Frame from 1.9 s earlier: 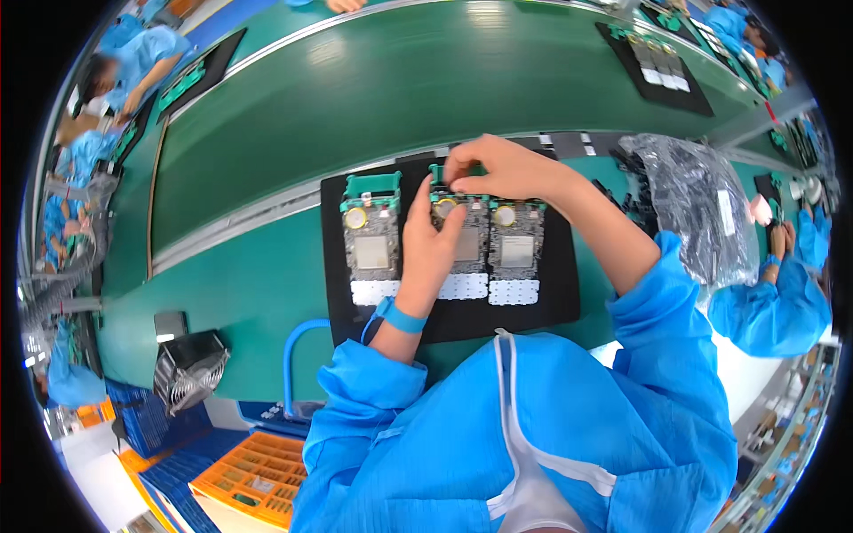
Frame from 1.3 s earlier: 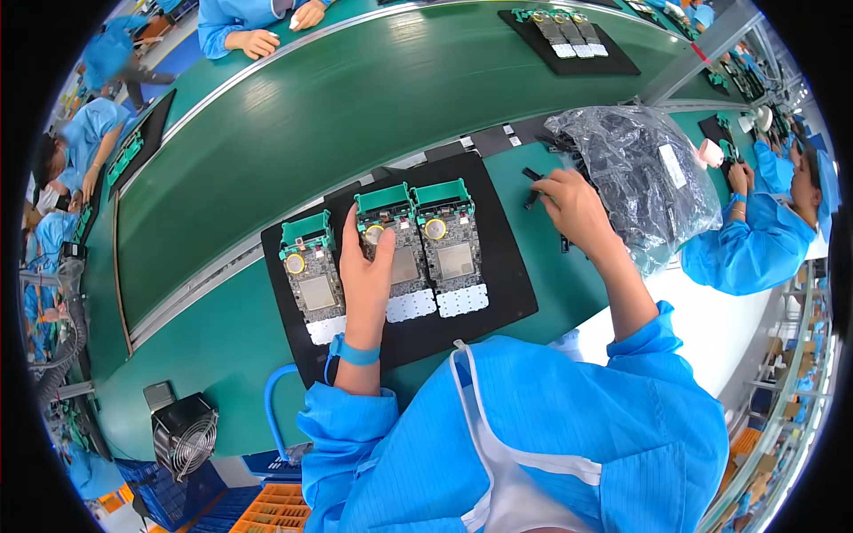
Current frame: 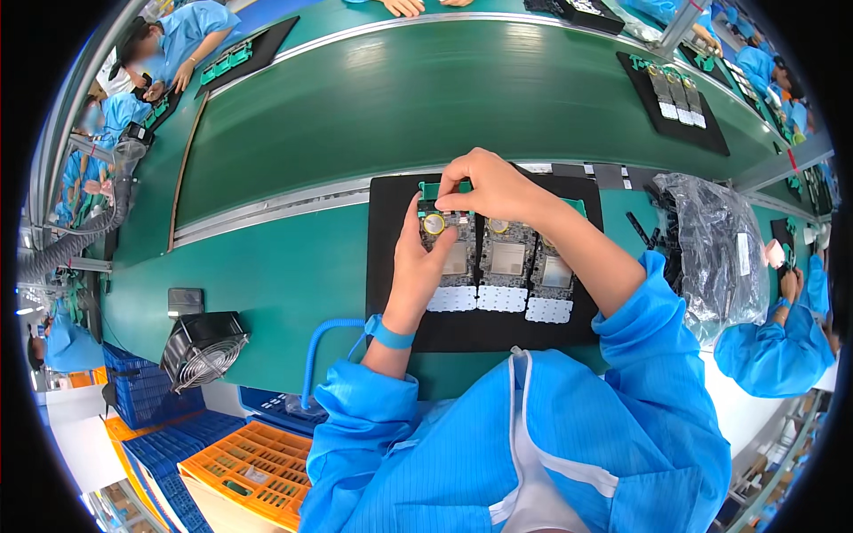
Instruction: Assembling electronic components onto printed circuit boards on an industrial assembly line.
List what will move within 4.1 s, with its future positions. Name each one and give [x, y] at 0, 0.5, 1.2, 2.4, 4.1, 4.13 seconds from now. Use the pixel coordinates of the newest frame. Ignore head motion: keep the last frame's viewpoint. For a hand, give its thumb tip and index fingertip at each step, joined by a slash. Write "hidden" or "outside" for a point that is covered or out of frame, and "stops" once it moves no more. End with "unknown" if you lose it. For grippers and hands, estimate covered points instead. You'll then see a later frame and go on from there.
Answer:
black foam mat: [486, 263] [486, 263] [490, 242] [438, 1] stops
black foam mat: [674, 104] [674, 104] [674, 104] [656, 96] [525, 277] [525, 277]
circuit board with green bracket: [449, 248] [453, 243] [449, 231] outside stops
left hand: [453, 230]/[426, 193] [457, 226]/[428, 189] [449, 223]/[399, 188] [456, 250]/[464, 226] [413, 231]/[402, 187] [410, 230]/[399, 181]
right hand: [442, 206]/[449, 199] [454, 197]/[462, 174] [598, 222]/[587, 226] [631, 120]/[642, 133] [606, 210]/[614, 206] [601, 208]/[609, 204]

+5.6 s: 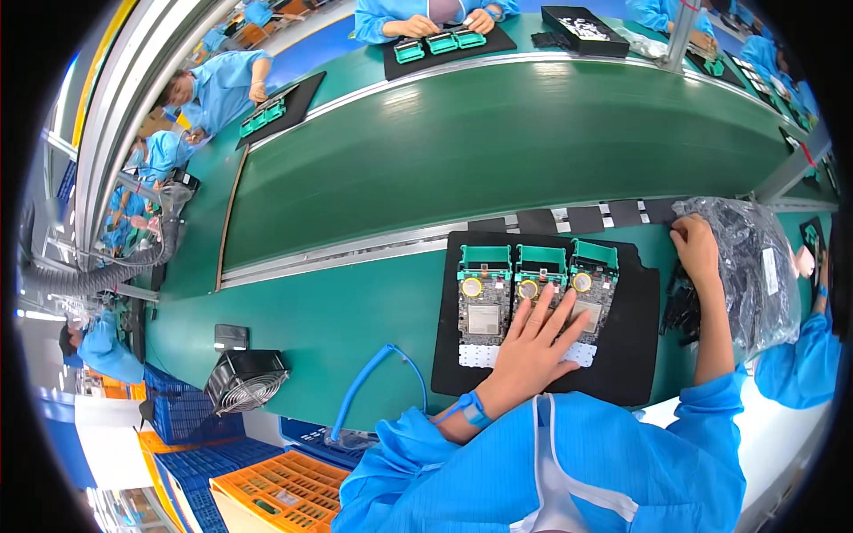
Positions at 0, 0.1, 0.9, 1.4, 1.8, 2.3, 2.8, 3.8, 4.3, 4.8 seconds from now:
black plastic strip: hidden hidden [659, 263] [539, 264] [529, 264] [534, 265] stops
black plastic strip: hidden hidden hidden hidden hidden hidden [582, 245] [484, 247] [483, 263] [481, 264]
left hand: [574, 368]/[590, 314] [573, 366]/[589, 313] [541, 371]/[544, 313] [544, 375]/[547, 315] [538, 371]/[542, 311] unknown
right hand: [675, 233]/[678, 227] [673, 239]/[677, 232] [649, 262]/[654, 258] [543, 263]/[551, 260] [535, 268]/[546, 261] [541, 271]/[552, 263] [584, 256]/[592, 245] [494, 253]/[500, 248] [489, 264]/[497, 261] [486, 267]/[497, 260]

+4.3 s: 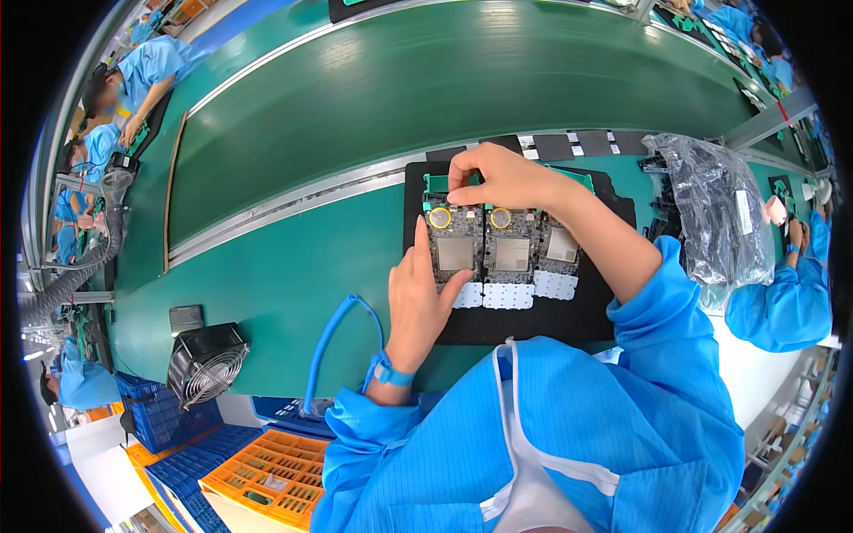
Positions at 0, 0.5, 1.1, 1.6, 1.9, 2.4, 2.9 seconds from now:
right hand: [453, 197]/[461, 192] [450, 200]/[461, 192] [449, 204]/[460, 197] [449, 202]/[464, 194] [453, 200]/[464, 187] [632, 252]/[641, 240] [630, 219]/[622, 203]

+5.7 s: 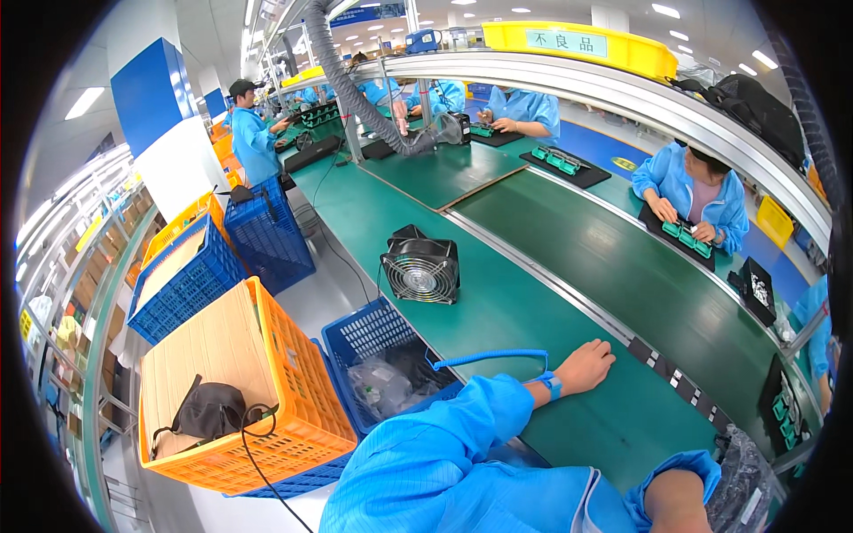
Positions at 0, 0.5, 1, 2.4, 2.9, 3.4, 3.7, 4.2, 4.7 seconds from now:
black foam mat: [784, 410] [784, 410] [784, 410] [731, 333] [680, 317] [638, 344] [628, 343] [614, 349] [614, 349]
circuit board with green bracket: hidden hidden hidden [756, 352] [756, 352] [619, 301] [612, 305] [598, 288] [598, 288]
left hand: [607, 367]/[611, 360] [607, 366]/[612, 360] [637, 399]/[637, 394] [654, 365]/[663, 364] [639, 310]/[645, 309] [614, 280]/[612, 277] [609, 295]/[601, 281] [621, 342]/[628, 287] [652, 387]/[669, 337]

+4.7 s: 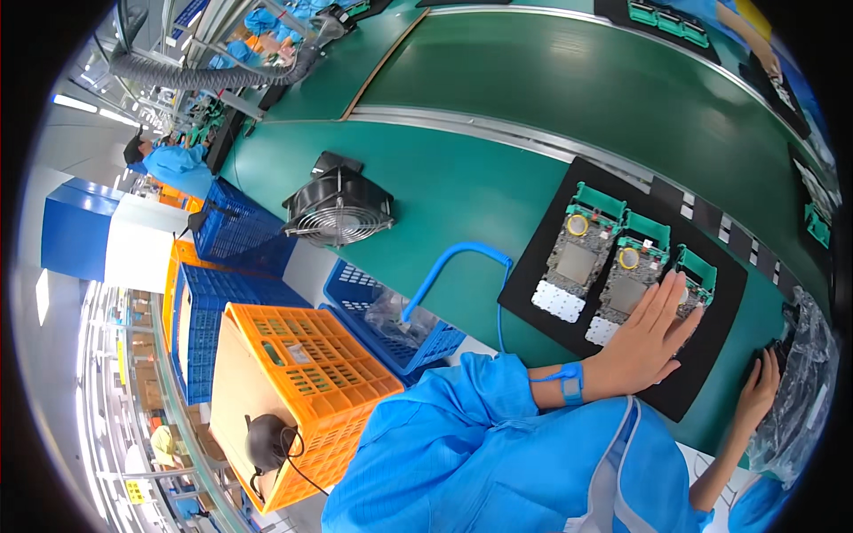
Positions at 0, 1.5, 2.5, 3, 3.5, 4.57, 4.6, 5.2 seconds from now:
circuit board with green bracket: [628, 280] [628, 280] [628, 280] [645, 261] [663, 269] hidden hidden [658, 269]
circuit board with green bracket: [677, 306] [695, 310] stops
black plastic strip: [772, 353] [714, 269] [710, 269] [715, 275] stops
black plastic strip: hidden hidden hidden [751, 356] [760, 273] [668, 231] stops
left hand: [672, 364]/[700, 306] [688, 333]/[688, 254] [687, 334]/[687, 257] [629, 323]/[657, 269] [648, 329]/[661, 250] unknown
right hand: [761, 364]/[768, 351] [708, 279]/[712, 278] [707, 283]/[713, 274] [754, 360]/[760, 362] [753, 282]/[758, 278] [666, 238]/[677, 239] [666, 240]/[676, 240] [751, 274]/[761, 264]

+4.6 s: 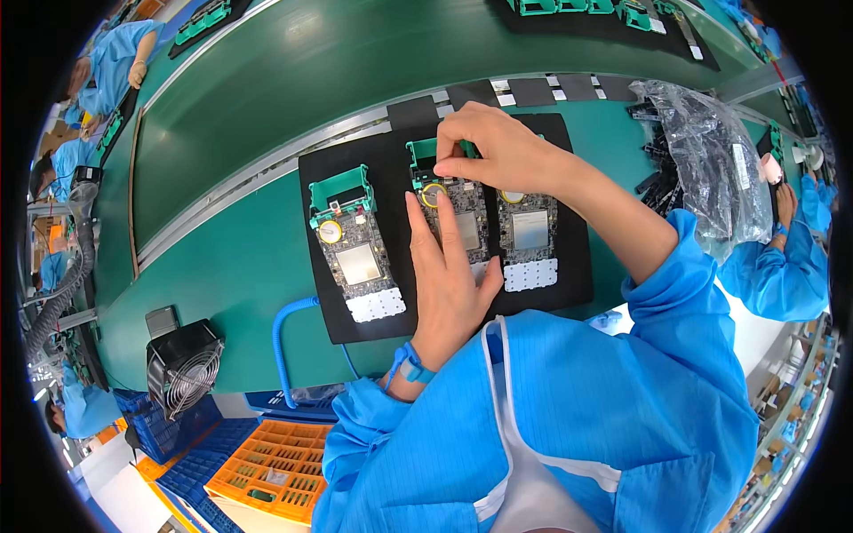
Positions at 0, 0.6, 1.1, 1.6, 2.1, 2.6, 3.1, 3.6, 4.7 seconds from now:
circuit board with green bracket: [353, 248] [353, 248] [353, 248] [353, 248] [360, 241] [392, 230] [393, 233] [389, 226] [179, 110]
black plastic strip: hidden hidden hidden [613, 106] [581, 99] [366, 179] [370, 184] [373, 177] hidden
right hand: [438, 174]/[452, 162] [565, 124]/[572, 105] [618, 138]/[641, 115] [606, 125]/[608, 122] [579, 106]/[585, 102] [367, 183]/[384, 172] [371, 194]/[388, 181] [380, 175]/[388, 141] [371, 29]/[375, 40]

